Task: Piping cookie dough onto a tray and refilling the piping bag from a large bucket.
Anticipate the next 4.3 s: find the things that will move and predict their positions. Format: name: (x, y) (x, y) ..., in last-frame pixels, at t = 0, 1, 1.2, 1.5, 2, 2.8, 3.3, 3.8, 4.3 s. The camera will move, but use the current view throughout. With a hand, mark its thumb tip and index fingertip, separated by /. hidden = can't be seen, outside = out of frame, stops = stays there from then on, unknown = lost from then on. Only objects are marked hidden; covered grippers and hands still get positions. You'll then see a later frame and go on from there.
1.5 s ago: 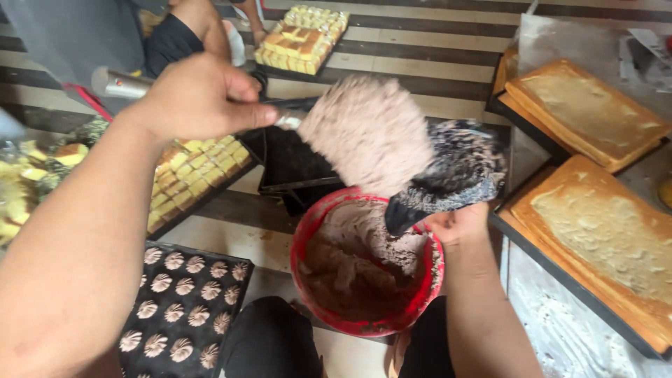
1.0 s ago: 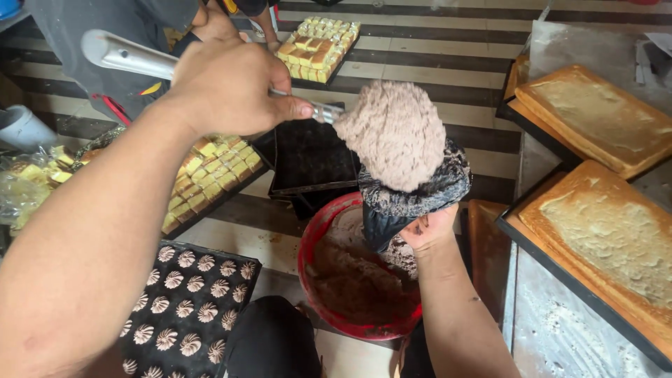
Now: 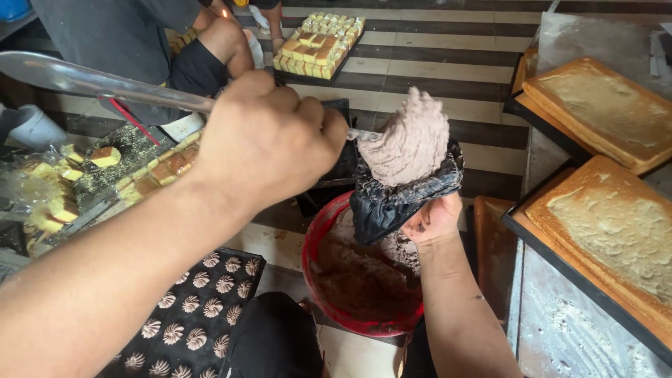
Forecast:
long metal spoon: (273, 118) (287, 153) (277, 157) (291, 172) (297, 174) (292, 162) (299, 144) (298, 148) (292, 144)
black plastic piping bag: (402, 194) (421, 202) (418, 198) (412, 202) (420, 208) (432, 208) (433, 202) (438, 200) (433, 209)
left hand: (315, 121)/(295, 131) (323, 156)/(336, 135) (311, 159)/(327, 142) (312, 169)/(330, 151) (320, 168)/(332, 149) (315, 153)/(336, 132) (299, 153)/(328, 129) (283, 151)/(322, 128) (268, 157)/(302, 130)
right hand: (440, 169)/(415, 152) (478, 163)/(428, 127) (459, 158)/(427, 130) (453, 164)/(420, 138) (465, 164)/(430, 134) (475, 164)/(442, 134) (478, 164)/(444, 134) (482, 164)/(452, 137) (481, 174)/(447, 147)

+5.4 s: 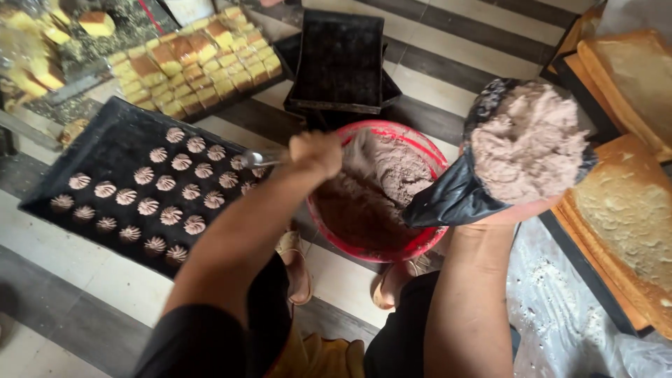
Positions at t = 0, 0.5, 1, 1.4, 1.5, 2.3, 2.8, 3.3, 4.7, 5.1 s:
long metal spoon: (304, 156) (328, 218) (333, 181) (304, 104) (297, 69) outside (312, 138) (336, 222) stops
black plastic piping bag: (499, 173) (530, 182) (536, 182) (521, 179) (505, 177) (449, 174) (464, 172) (480, 171) (452, 150) (441, 151)
left hand: (330, 157)/(326, 156) (345, 221)/(344, 225) (357, 196)/(353, 194) (329, 121)/(334, 114) (321, 84)/(326, 73) (362, 9)/outside (339, 144)/(330, 140) (374, 164)/(375, 158) (408, 153)/(437, 129) (384, 121)/(413, 138)
right hand: (573, 156)/(543, 111) (618, 169)/(582, 133) (629, 171)/(599, 140) (597, 167)/(569, 128) (571, 164)/(548, 124) (504, 150)/(487, 118) (524, 152)/(503, 120) (547, 149)/(524, 110) (490, 138)/(469, 114) (487, 140)/(461, 118)

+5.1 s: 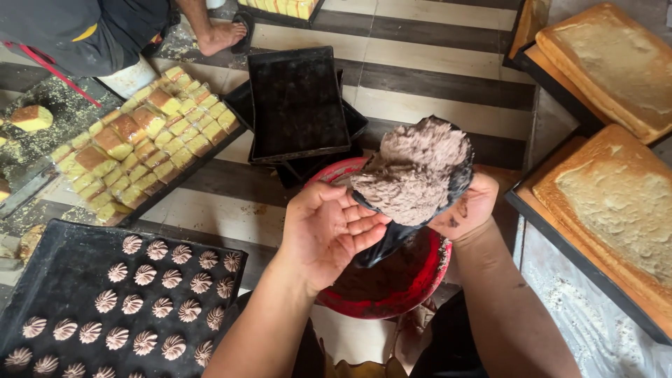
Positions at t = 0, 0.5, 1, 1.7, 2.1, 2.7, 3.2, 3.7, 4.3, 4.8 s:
black plastic piping bag: (410, 200) (403, 196) (386, 209) (375, 204) (384, 203) (379, 200) (388, 198) (390, 197) (386, 195) (385, 194)
left hand: (335, 185)/(373, 197) (352, 194)/(355, 195) (329, 204)/(330, 193) (326, 200)/(306, 187) (329, 181)/(333, 185) (325, 182)/(328, 173) (339, 195)/(328, 187) (332, 203)/(325, 192) (331, 187)/(336, 173) (326, 182)/(328, 180)
right hand: (459, 170)/(424, 151) (457, 196)/(418, 171) (446, 148)/(407, 166) (431, 170)/(413, 183) (439, 162)/(431, 172) (428, 174)/(421, 186) (446, 161)/(443, 169) (447, 166)/(442, 169) (436, 171)/(432, 175) (438, 170)/(433, 172)

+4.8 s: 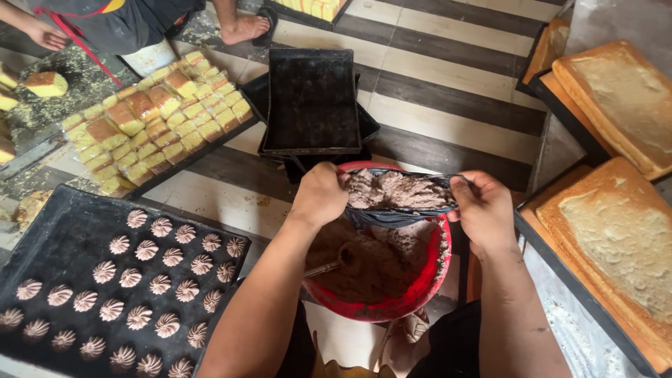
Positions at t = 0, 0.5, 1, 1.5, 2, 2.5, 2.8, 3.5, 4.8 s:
black plastic piping bag: (397, 198) (399, 197) (402, 190) (408, 194) (424, 187) (421, 190) (399, 196) (399, 195) (396, 187)
left hand: (340, 181)/(341, 178) (351, 177)/(359, 169) (349, 170)/(355, 169) (359, 186)/(358, 165) (359, 180)/(365, 165) (361, 185)/(368, 174) (356, 190)/(357, 183) (346, 190)/(348, 189) (350, 168)/(346, 170)
right hand: (453, 179)/(448, 181) (450, 174)/(449, 176) (456, 170)/(453, 165) (459, 167)/(457, 162) (486, 163)/(481, 165) (483, 156)/(480, 155) (441, 173)/(441, 172) (443, 163)/(440, 167) (446, 166)/(450, 173)

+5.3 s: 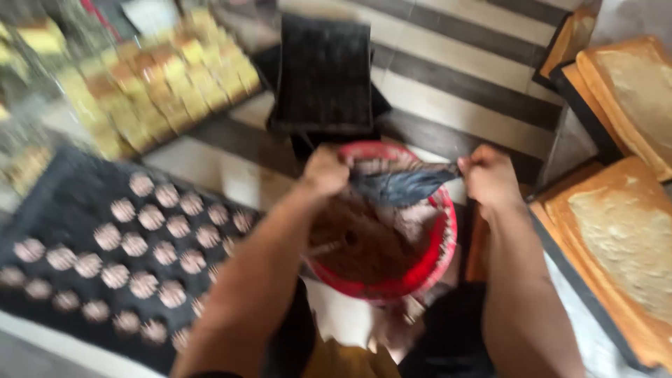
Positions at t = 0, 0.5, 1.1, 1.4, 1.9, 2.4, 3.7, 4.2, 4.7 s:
black plastic piping bag: (399, 183) (412, 190) (402, 183) (394, 185) (397, 177) (381, 195) (424, 185) (421, 176) (404, 176)
left hand: (367, 157)/(370, 163) (372, 163)/(373, 169) (390, 155)/(389, 164) (373, 149)/(373, 160) (357, 144)/(361, 156) (362, 158)/(363, 164) (444, 197)/(432, 131) (446, 180)/(441, 137) (421, 154)/(412, 136)
right hand: (460, 161)/(466, 170) (479, 166)/(486, 171) (432, 187)/(436, 174) (424, 191)/(427, 174) (453, 191)/(451, 191) (452, 191)/(445, 194) (439, 192)/(433, 187) (446, 169)/(436, 156) (457, 166)/(443, 142)

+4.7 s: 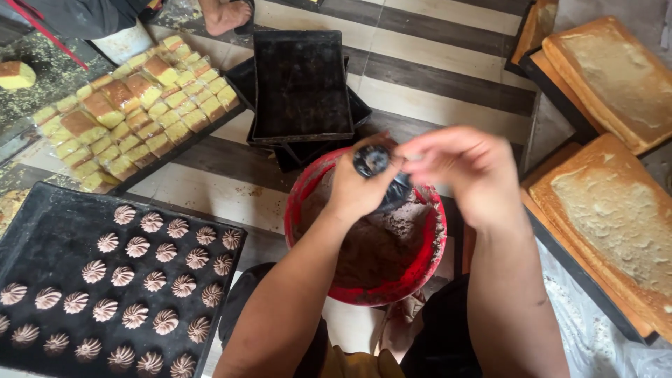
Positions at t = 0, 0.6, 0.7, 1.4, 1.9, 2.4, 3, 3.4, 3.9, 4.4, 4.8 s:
black plastic piping bag: (384, 181) (377, 157) (376, 154) (372, 157) (378, 142) (373, 156) (349, 148) (347, 151) (343, 161) (252, 261) outside
left hand: (399, 158)/(388, 140) (380, 134)/(380, 134) (380, 131)/(379, 133) (372, 121)/(365, 128) (391, 119)/(385, 93) (391, 125)/(386, 133) (342, 121)/(340, 121) (343, 132)/(341, 143) (352, 131)/(344, 134) (252, 230)/(245, 224) (147, 344)/(171, 327)
right hand: (434, 167)/(418, 145) (374, 175)/(379, 137) (372, 175)/(377, 136) (356, 208)/(356, 166) (365, 190)/(373, 150) (397, 196)/(392, 193) (400, 194)/(381, 182) (408, 205)/(386, 197) (380, 262)/(388, 217) (377, 315)/(376, 297) (333, 299)/(324, 299)

